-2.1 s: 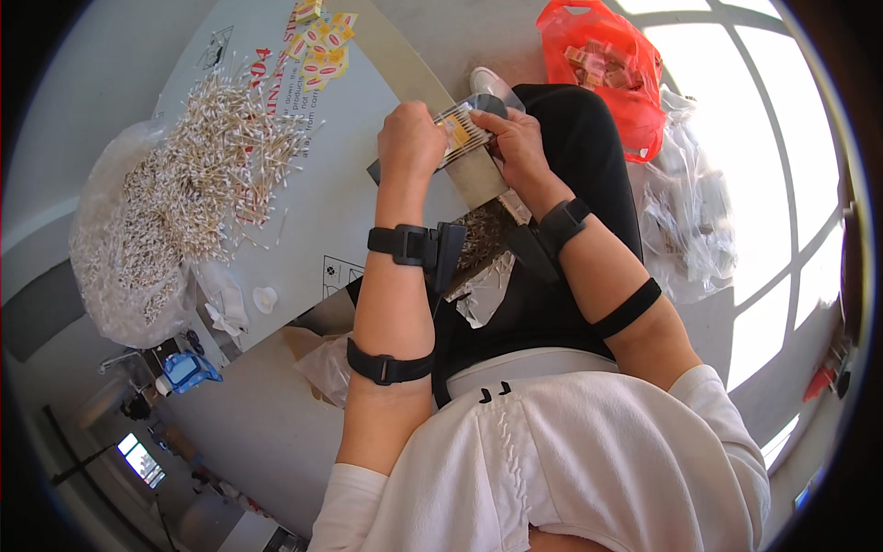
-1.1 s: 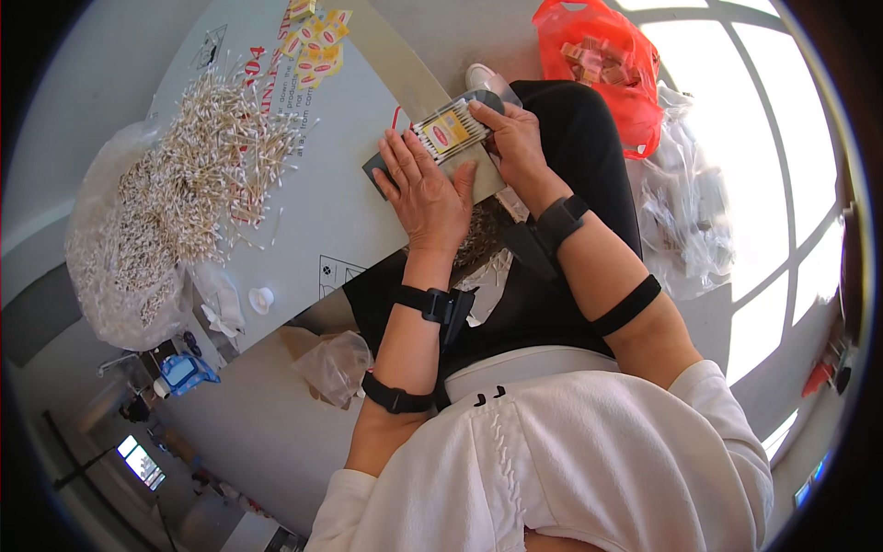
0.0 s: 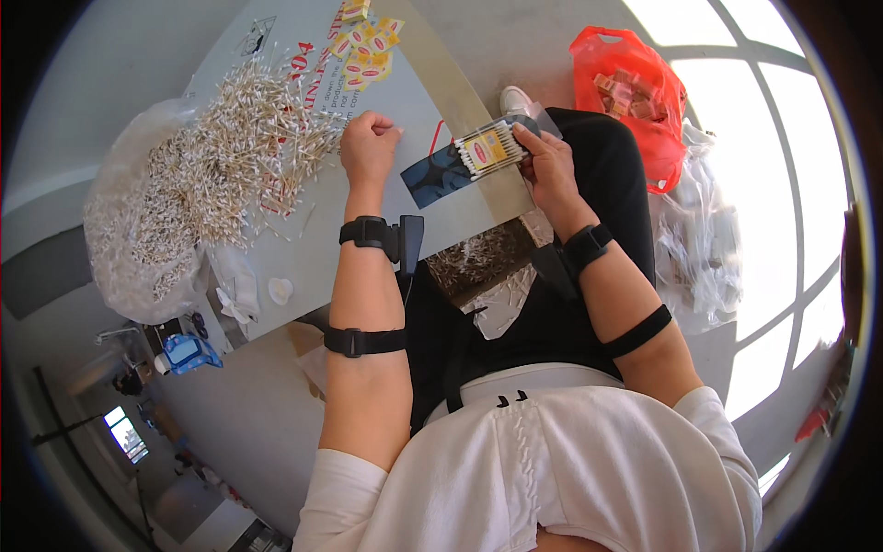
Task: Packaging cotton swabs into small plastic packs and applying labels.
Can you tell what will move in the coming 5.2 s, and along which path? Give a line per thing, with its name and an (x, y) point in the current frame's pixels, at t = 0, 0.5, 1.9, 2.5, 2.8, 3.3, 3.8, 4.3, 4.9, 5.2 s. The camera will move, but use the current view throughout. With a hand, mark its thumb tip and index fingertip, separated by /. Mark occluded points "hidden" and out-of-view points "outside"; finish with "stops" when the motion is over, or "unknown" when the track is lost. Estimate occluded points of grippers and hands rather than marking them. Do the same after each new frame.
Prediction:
single cotton swab: hidden hidden hidden hidden hidden (397, 182) (406, 209) stops
left hand: (398, 128)/(387, 124) (400, 124)/(391, 126) (508, 195)/(446, 156) (518, 202)/(459, 164) (386, 198)/(350, 183) (385, 202)/(378, 200) (306, 194)/(299, 184) (364, 197)/(349, 193) (346, 243)/(339, 244) (348, 212)/(342, 214)
right hand: (515, 121)/(514, 132) (519, 122)/(516, 132) (521, 133)/(525, 147) (526, 143)/(529, 153) (558, 121)/(566, 118) (409, 206)/(402, 195) (412, 202)/(407, 199) stops

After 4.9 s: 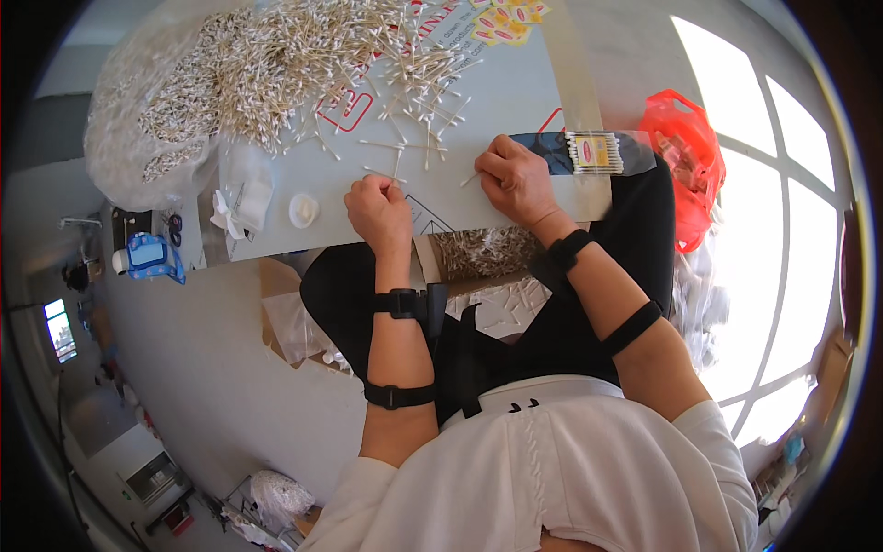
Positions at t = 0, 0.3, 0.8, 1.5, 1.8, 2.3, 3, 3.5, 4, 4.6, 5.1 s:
small bunch of cotton swabs: hidden hidden hidden hidden hidden (469, 172) (469, 172) (469, 172) (470, 168) (475, 162) (488, 152)
left hand: (393, 186)/(386, 184) (413, 154)/(408, 154) (393, 165)/(392, 164) (438, 191)/(430, 188) (447, 169)/(442, 165) (410, 145)/(405, 132) (422, 132)/(423, 114) (416, 129)/(413, 111) (440, 163)/(437, 154) (442, 146)/(419, 122) (476, 162)/(465, 122)
right hand: (488, 175)/(489, 171) (492, 175)/(491, 171) (489, 172)/(489, 168) (486, 170)/(486, 166) (490, 177)/(487, 168) (511, 130)/(513, 131) (464, 128)/(470, 113) (481, 131)/(482, 127) (491, 139)/(492, 137) (505, 124)/(502, 104) (532, 131)/(532, 116)

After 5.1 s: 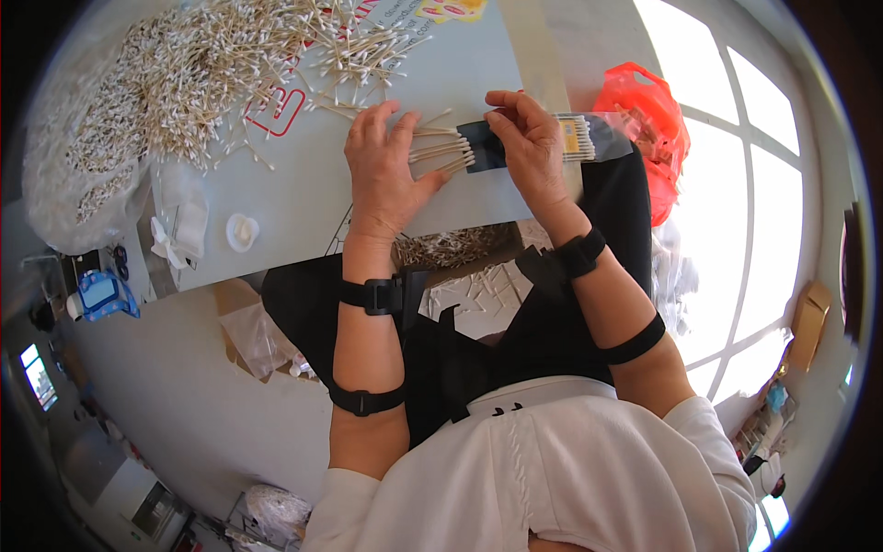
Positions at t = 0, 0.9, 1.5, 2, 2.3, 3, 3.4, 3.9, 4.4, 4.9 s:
left hand: (425, 157)/(410, 113) (417, 117)/(414, 113) (423, 141)/(428, 123) (413, 126)/(419, 121) (446, 184)/(441, 134) (415, 126)/(402, 97) (383, 124)/(382, 104) (355, 125)/(355, 117) (398, 104)/(395, 98) (403, 128)/(402, 116)
right hand: (487, 117)/(486, 99) (460, 185)/(456, 171) (458, 183)/(463, 174) (462, 183)/(470, 182) (484, 161)/(489, 151) (487, 107)/(474, 84) (478, 110)/(472, 89) (486, 111)/(482, 93) (487, 109)/(481, 94) (502, 101)/(486, 86)

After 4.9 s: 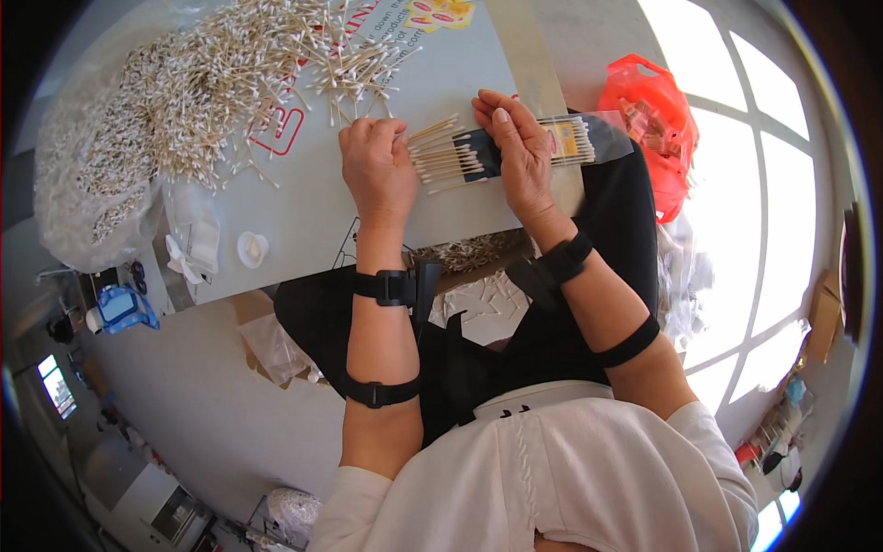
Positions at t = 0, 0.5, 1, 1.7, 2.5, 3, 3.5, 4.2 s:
left hand: (404, 139)/(402, 128) (447, 172)/(408, 125) (392, 136)/(388, 100) (393, 156)/(372, 129) (394, 173)/(379, 150) (400, 177)/(388, 151) (470, 189)/(428, 124) (465, 184)/(426, 129)
right hand: (498, 107)/(483, 93) (489, 108)/(473, 89) (486, 112)/(473, 90) (504, 124)/(500, 104) (488, 199)/(487, 190) (494, 196)/(491, 178) (501, 204)/(504, 200) (498, 198)/(493, 176)

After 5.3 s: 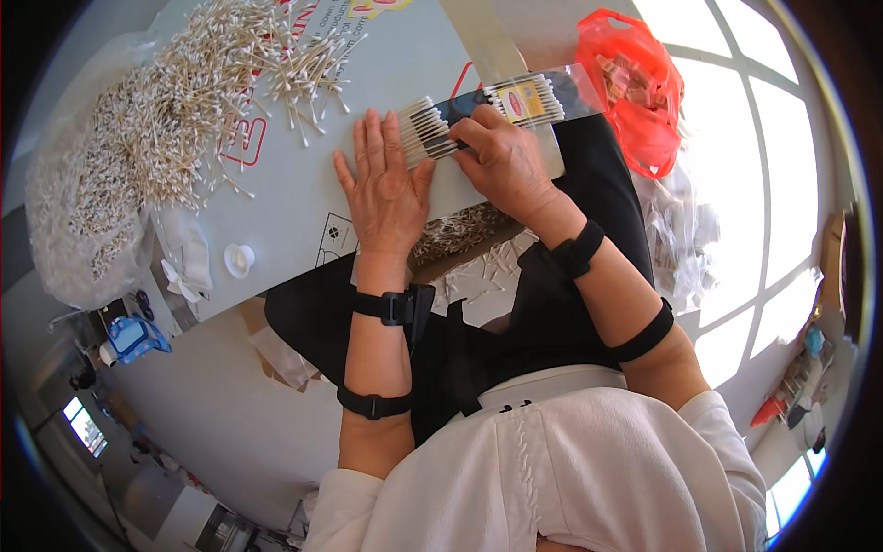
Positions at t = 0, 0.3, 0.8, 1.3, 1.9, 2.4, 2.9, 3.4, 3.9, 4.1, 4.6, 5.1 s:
right hand: (460, 153)/(458, 138) (459, 153)/(458, 141) (455, 145)/(453, 133) (451, 127)/(447, 119) (447, 120)/(444, 108) (443, 135)/(427, 93) (455, 138)/(433, 102) (459, 142)/(434, 96) (510, 131)/(511, 67) (475, 164)/(469, 106) unknown

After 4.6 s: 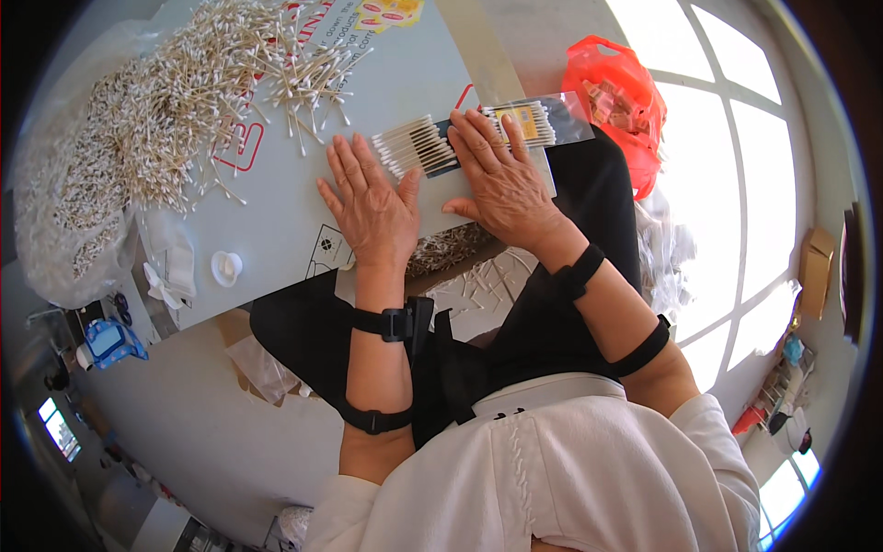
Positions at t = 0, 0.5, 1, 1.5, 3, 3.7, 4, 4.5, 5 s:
small bunch of cotton swabs: (413, 149) (415, 149) (427, 147) (465, 137) (485, 133) (508, 129) hidden hidden hidden
single cotton swab: hidden hidden hidden hidden hidden hidden hidden (312, 123) (388, 155)
left hand: (415, 168)/(353, 137) (429, 172)/(370, 130) (446, 175)/(407, 124) (476, 170)/(442, 115) (501, 161)/(472, 108) (483, 113)/(459, 82) (501, 107)/(480, 75) (310, 147)/(290, 147) (365, 181)/(360, 179)

